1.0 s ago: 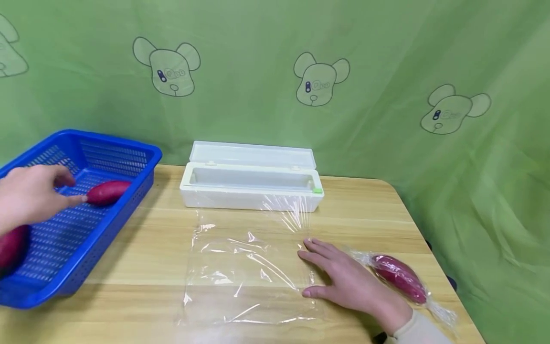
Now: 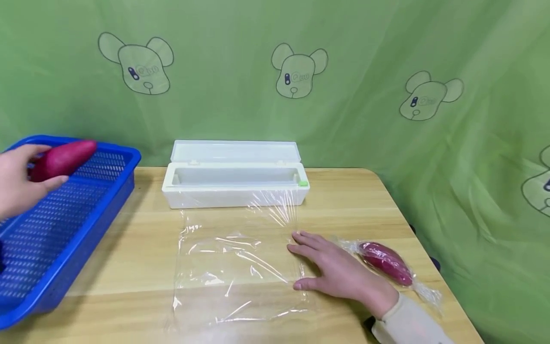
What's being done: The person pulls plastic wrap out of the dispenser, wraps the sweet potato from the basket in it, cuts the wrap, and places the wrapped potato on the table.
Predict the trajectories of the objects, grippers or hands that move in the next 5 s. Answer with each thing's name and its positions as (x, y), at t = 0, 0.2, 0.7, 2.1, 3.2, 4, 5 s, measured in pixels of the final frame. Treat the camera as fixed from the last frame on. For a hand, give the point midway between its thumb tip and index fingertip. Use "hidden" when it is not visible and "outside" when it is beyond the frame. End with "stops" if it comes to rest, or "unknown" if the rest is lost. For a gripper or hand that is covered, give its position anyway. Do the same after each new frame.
purple sweet potato: (105, 174) (111, 168) (223, 229) (241, 244) stops
clear plastic wrap sheet: (241, 263) (241, 263) (241, 263) (241, 263) (238, 258) (241, 245) (240, 234)

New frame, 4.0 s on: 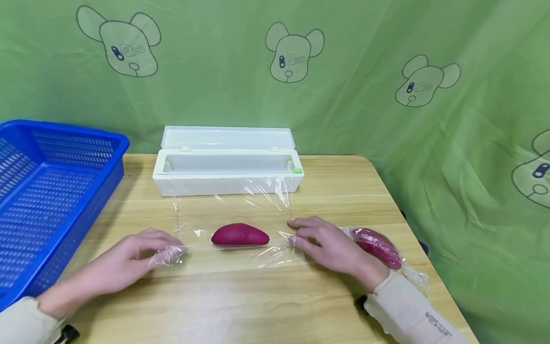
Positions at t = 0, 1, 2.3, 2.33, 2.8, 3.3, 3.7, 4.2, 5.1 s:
purple sweet potato: (240, 234) (240, 234) (240, 234) (240, 234) (240, 234) (240, 234) (240, 234) (234, 215) (230, 201)
clear plastic wrap sheet: (235, 234) (234, 223) (233, 220) (233, 219) (233, 220) (234, 222) (233, 221) (232, 209) (228, 197)
left hand: (194, 251) (191, 227) (192, 228) (191, 227) (191, 226) (201, 235) (196, 233) (191, 213) (189, 188)
right hand: (304, 240) (301, 233) (299, 218) (299, 217) (300, 210) (292, 224) (293, 226) (294, 203) (291, 185)

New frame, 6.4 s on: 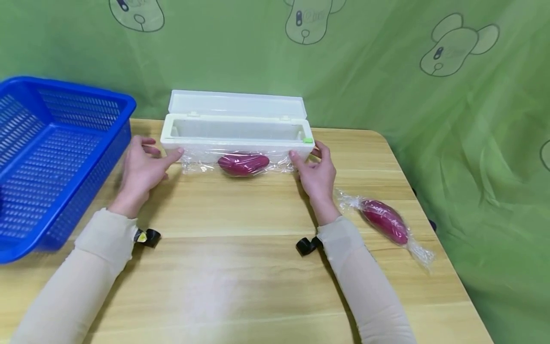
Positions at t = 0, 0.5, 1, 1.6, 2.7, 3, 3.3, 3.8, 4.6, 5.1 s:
green slide cutter: (308, 140) (308, 140) (308, 140) (308, 140) (308, 140) (308, 140) (308, 140) (308, 143) (298, 143) (290, 144)
left hand: (186, 146) (186, 141) (186, 142) (186, 144) (182, 132) (250, 140) (297, 145) (321, 146) (310, 143) (301, 144)

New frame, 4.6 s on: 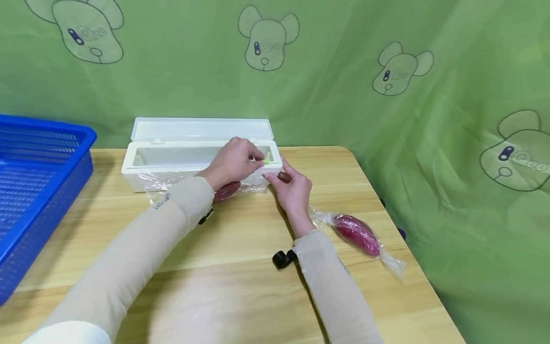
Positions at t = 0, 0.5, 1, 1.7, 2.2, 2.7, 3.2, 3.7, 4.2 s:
clear plastic wrap sheet: (163, 188) (163, 188) (163, 188) (163, 188) (163, 188) (163, 188) (213, 191) stops
green slide cutter: (266, 161) (258, 164) (223, 163) (164, 163) (132, 163) stops
left hand: (278, 161) (269, 163) (237, 162) (176, 163) (146, 162) (164, 183) (168, 179) (174, 205) (182, 190)
right hand: (286, 164) (281, 173) (285, 173) (287, 173) (287, 173) (289, 166) (279, 179) (282, 187) (278, 183)

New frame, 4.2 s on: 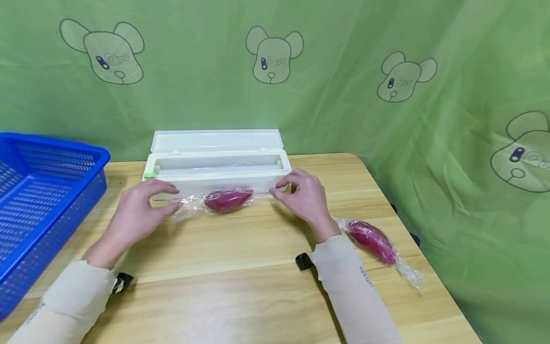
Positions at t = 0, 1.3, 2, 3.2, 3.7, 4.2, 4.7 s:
purple sweet potato: (229, 200) (228, 198) (230, 201) (230, 202) (229, 206) (271, 223) (347, 247)
clear plastic wrap sheet: (226, 201) (228, 198) (230, 201) (230, 202) (229, 206) (270, 223) (347, 247)
left hand: (195, 199) (202, 211) (214, 207) (216, 208) (221, 206) (267, 216) (338, 232)
right hand: (287, 190) (267, 203) (269, 198) (274, 203) (262, 205) (300, 231) (372, 256)

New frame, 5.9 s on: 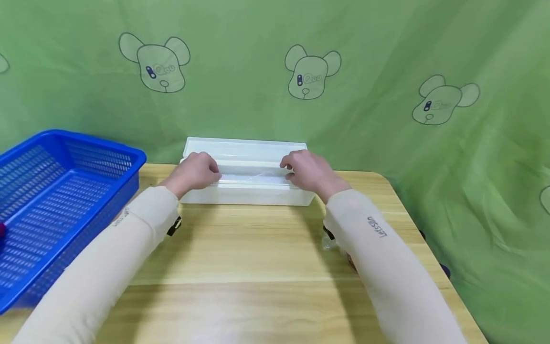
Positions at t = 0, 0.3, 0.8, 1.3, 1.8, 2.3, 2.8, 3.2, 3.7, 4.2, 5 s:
clear plastic wrap roll end: (250, 176) (249, 177) (248, 175) (249, 170) (253, 154) (252, 149) (252, 148) (252, 149) (254, 152) (251, 156) (249, 171)
left hand: (232, 178) (228, 176) (222, 173) (223, 165) (223, 149) (222, 135) (222, 135) (222, 139) (225, 136) (212, 129) (217, 154)
right hand: (298, 174) (294, 174) (299, 170) (304, 166) (311, 154) (315, 145) (316, 142) (312, 144) (317, 148) (321, 148) (311, 164)

